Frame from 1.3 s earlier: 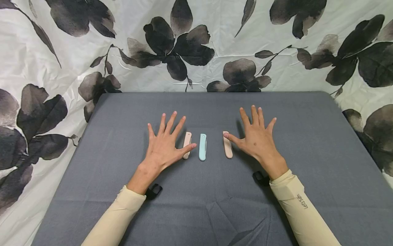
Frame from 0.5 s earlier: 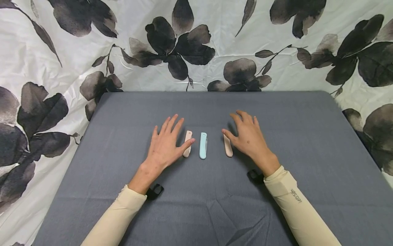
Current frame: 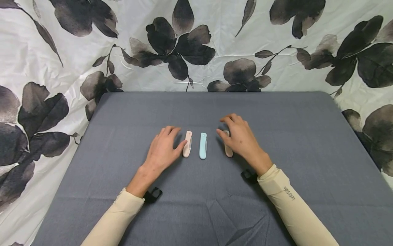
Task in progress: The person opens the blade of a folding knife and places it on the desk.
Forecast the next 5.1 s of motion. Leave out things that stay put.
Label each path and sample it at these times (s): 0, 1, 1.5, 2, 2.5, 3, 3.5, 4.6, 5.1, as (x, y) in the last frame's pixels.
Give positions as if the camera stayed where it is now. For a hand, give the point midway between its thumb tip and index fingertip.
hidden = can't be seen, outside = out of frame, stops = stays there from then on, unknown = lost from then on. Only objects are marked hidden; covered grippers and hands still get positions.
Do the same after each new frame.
pink folding knife: (187, 143) (187, 143) (187, 143) (187, 143) (187, 143) (187, 143) (187, 144) (187, 133) (187, 132)
left hand: (188, 136) (190, 145) (191, 147) (191, 149) (191, 152) (190, 152) (191, 152) (191, 141) (191, 140)
right hand: (223, 126) (208, 132) (203, 134) (200, 136) (197, 136) (195, 136) (193, 136) (194, 126) (194, 125)

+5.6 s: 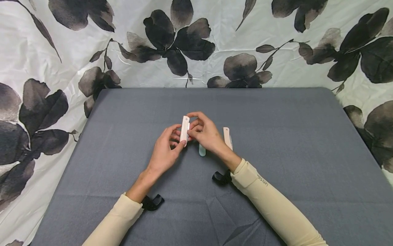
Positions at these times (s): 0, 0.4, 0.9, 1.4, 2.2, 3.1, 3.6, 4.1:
right hand: (191, 123) (191, 125) (193, 126) (194, 128) (193, 129) (196, 129) (197, 129) (200, 128)

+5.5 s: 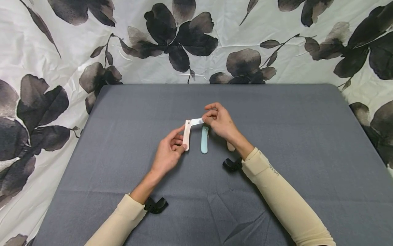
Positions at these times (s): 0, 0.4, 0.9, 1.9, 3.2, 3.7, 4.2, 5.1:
pink folding knife: (187, 133) (189, 137) (192, 141) (192, 137) (193, 135) (191, 135) (188, 134) (190, 140)
right hand: (208, 113) (209, 110) (209, 109) (205, 108) (202, 111) (199, 110) (197, 111) (201, 116)

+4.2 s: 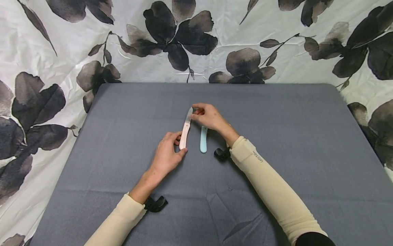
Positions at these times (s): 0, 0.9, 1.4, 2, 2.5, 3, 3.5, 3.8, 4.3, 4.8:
light blue folding knife: (203, 139) (203, 139) (203, 139) (203, 139) (204, 139) (203, 133) stops
left hand: (189, 142) (189, 141) (200, 141) (209, 145) (208, 144) (207, 138) (206, 133) stops
right hand: (196, 110) (199, 115) (208, 121) (210, 128) (209, 130) (208, 121) stops

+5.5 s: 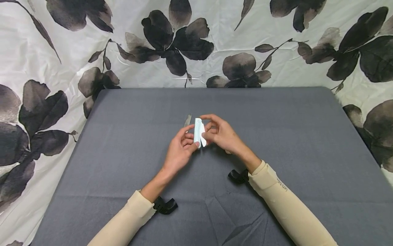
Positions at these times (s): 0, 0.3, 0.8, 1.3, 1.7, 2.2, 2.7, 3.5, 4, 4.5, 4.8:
right hand: (205, 126) (205, 127) (205, 129) (208, 129) (209, 129) (211, 128) (212, 129) (214, 125) (214, 123) (214, 121) (216, 118)

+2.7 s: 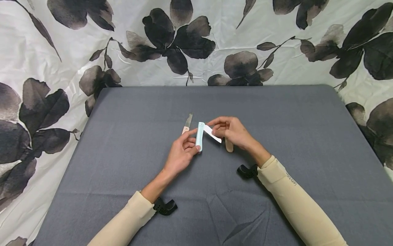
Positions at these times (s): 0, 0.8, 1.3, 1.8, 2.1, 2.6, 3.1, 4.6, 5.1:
left hand: (204, 138) (203, 140) (203, 142) (203, 142) (203, 142) (204, 143) (205, 144) (208, 144) (210, 147)
right hand: (214, 128) (216, 124) (216, 123) (217, 120) (218, 118) (219, 115) stops

